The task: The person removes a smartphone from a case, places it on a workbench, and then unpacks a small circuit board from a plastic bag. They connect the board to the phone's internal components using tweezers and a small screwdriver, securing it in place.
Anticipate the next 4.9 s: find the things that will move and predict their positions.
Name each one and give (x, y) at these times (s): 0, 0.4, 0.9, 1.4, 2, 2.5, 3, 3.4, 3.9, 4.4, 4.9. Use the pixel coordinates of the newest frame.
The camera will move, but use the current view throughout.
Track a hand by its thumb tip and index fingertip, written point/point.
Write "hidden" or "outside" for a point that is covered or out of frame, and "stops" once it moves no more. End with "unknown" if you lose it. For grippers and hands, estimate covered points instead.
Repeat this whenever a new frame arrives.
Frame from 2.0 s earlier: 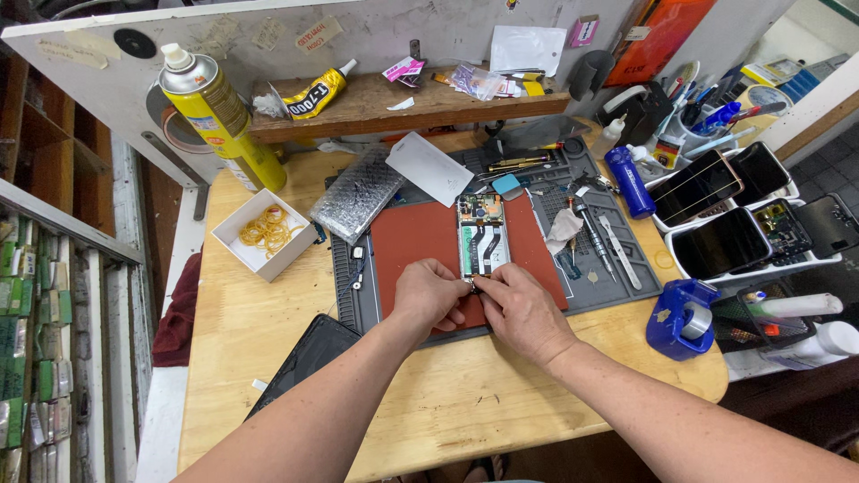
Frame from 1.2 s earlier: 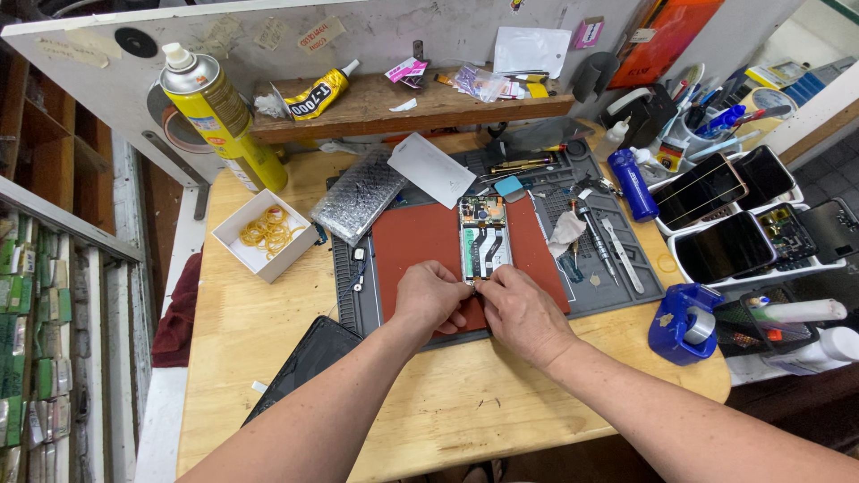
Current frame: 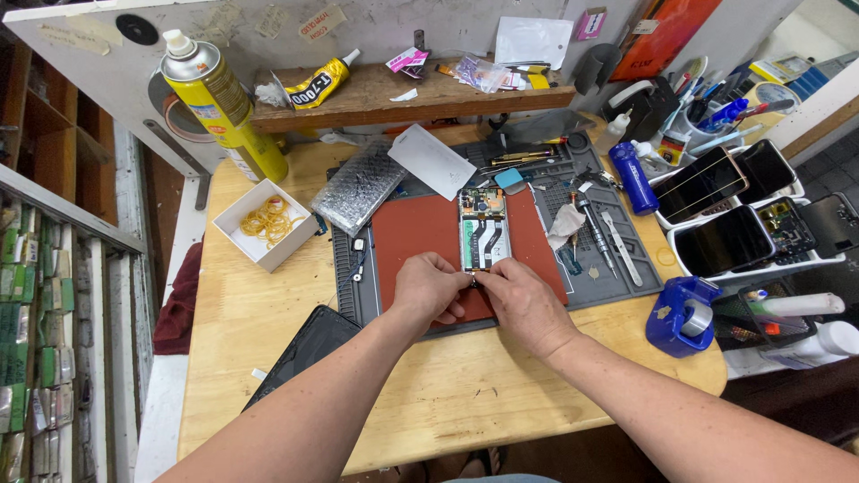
right hand: (490, 294)/(478, 277) (491, 292)/(478, 277) (490, 292)/(478, 272) (493, 294)/(476, 272) (491, 290)/(478, 275) (478, 271)/(489, 267) stops

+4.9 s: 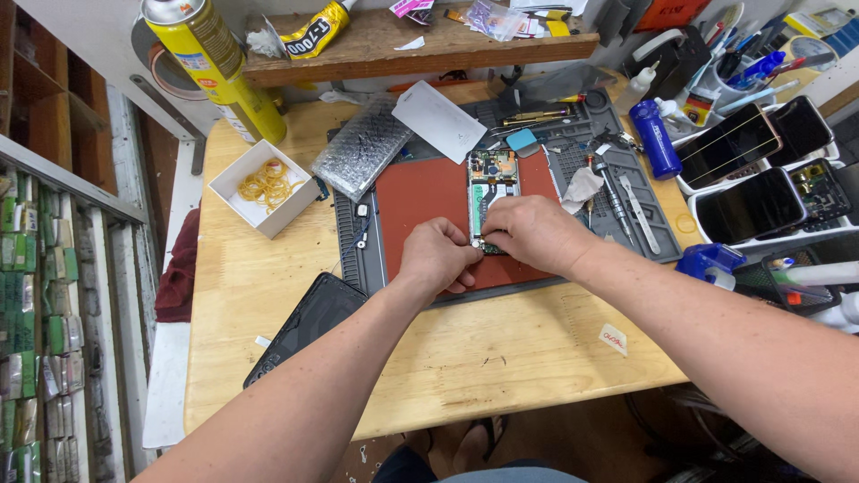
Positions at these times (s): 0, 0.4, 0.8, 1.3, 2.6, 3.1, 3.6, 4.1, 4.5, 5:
right hand: (488, 242)/(487, 235) (497, 245)/(497, 243) (498, 242)/(500, 240) (500, 245)/(500, 241) (500, 261)/(489, 242) (498, 262)/(489, 241) (494, 262)/(489, 244) (500, 260)/(498, 255) (505, 259)/(491, 243) (501, 258)/(493, 246)

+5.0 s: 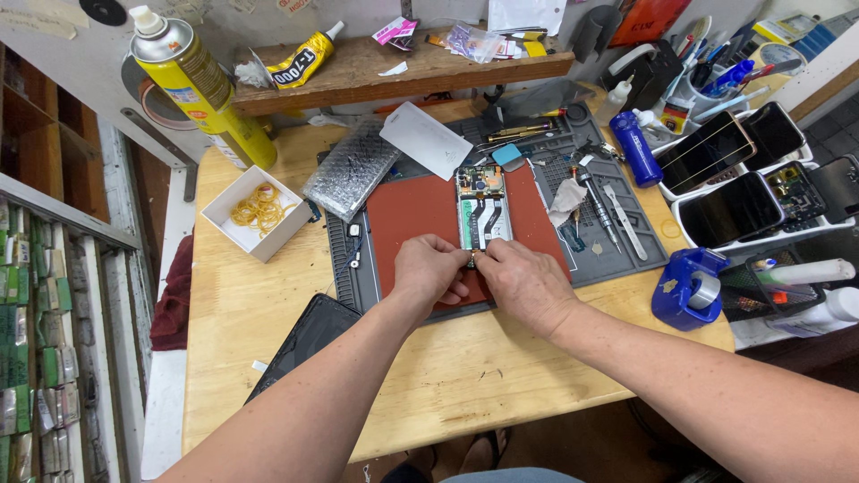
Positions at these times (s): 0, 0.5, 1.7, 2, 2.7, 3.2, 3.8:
right hand: (492, 272)/(483, 261) (496, 273)/(486, 263) (483, 247)/(485, 240) (484, 247)/(483, 236) (480, 251)/(485, 239) stops

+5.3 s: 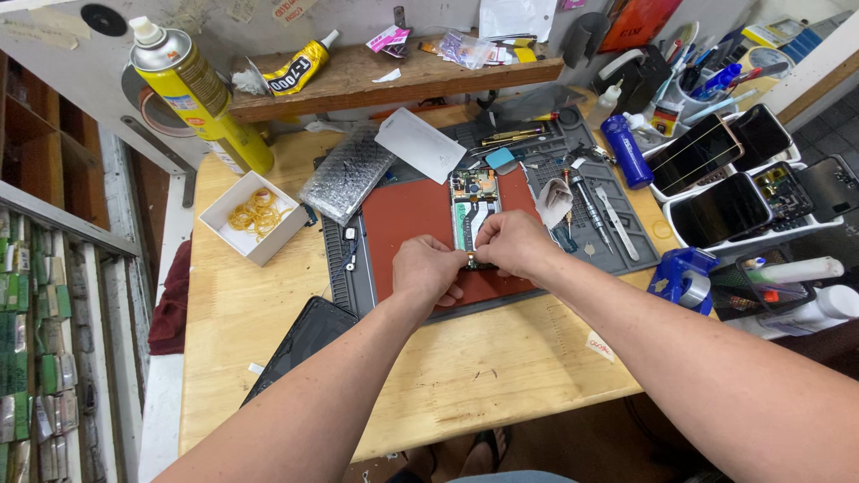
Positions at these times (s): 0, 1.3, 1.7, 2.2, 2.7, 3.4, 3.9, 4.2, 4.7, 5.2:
right hand: (477, 257)/(480, 254) (511, 263)/(511, 264) (513, 254)/(512, 248) (479, 231)/(468, 217) (489, 251)/(476, 239) (499, 251)/(492, 235) (511, 251)/(509, 243) (504, 279)/(494, 263) (503, 290)/(491, 270) (510, 289)/(499, 265)

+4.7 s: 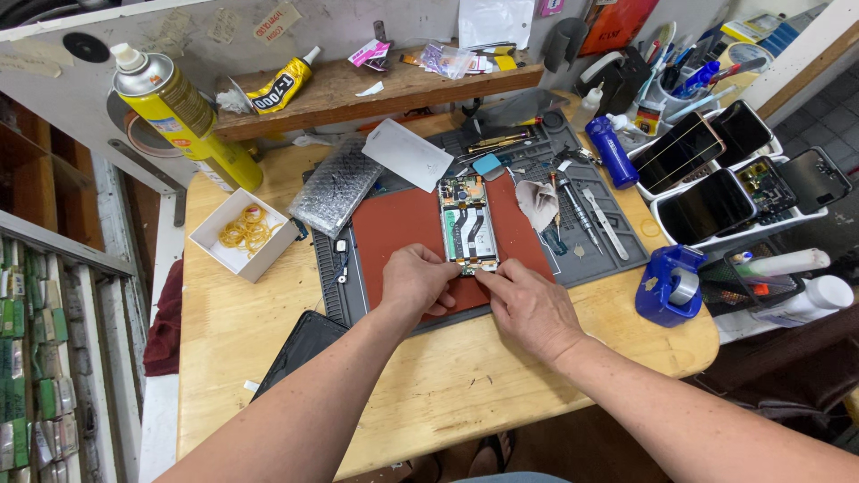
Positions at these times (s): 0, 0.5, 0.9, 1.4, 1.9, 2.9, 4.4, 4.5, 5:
left hand: (456, 266)/(443, 271) (459, 267)/(445, 273) (457, 267)/(444, 273) (462, 268)/(445, 272) (461, 268)/(443, 274) (466, 188)/(464, 192) (427, 209)/(430, 209) (402, 217)/(412, 207) (439, 217)/(437, 203)
right hand: (493, 296)/(481, 276) (500, 295)/(488, 271) (497, 295)/(484, 274) (507, 280)/(501, 258) (502, 258)/(509, 263) (540, 215)/(534, 225) (498, 194)/(501, 198) (526, 198)/(523, 212) (498, 219)/(492, 231)

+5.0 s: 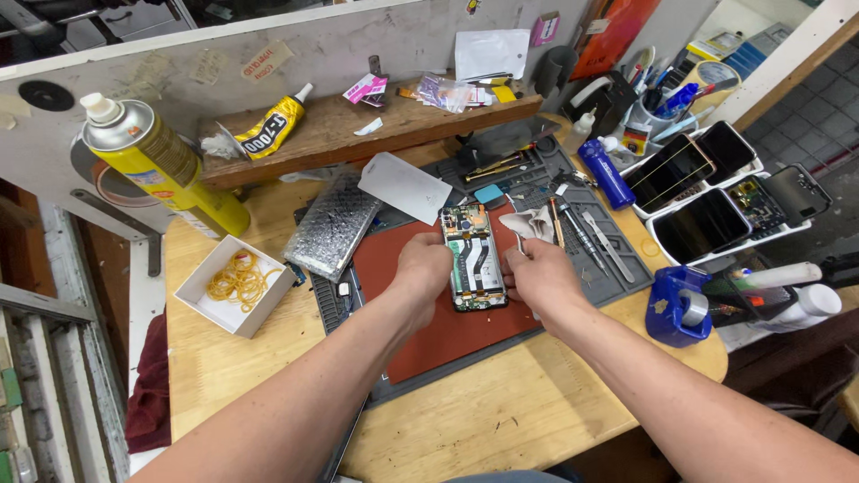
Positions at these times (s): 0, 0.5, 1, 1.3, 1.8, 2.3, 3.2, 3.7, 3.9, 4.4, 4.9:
opened smartphone: (472, 258) (448, 239) (458, 232) (456, 240) (448, 242) stops
small circuit board: (479, 299) (435, 274) (425, 271) (419, 269) (408, 265) (407, 263) (411, 267) stops
left hand: (451, 258)/(444, 241) (432, 221)/(423, 209) (464, 282)/(435, 228) (432, 281)/(424, 222) (380, 269)/(388, 262) (381, 272)/(389, 261) (393, 256)/(390, 249) (404, 258)/(392, 250) stops
right hand: (510, 256)/(504, 268) (479, 237)/(475, 253) (495, 242)/(496, 238) (470, 270)/(470, 257) (425, 288)/(421, 273) (419, 284)/(421, 278) (423, 265)/(426, 266) (423, 265)/(426, 265) (423, 266)/(426, 260) (423, 263)/(422, 255) (425, 260)/(424, 253)

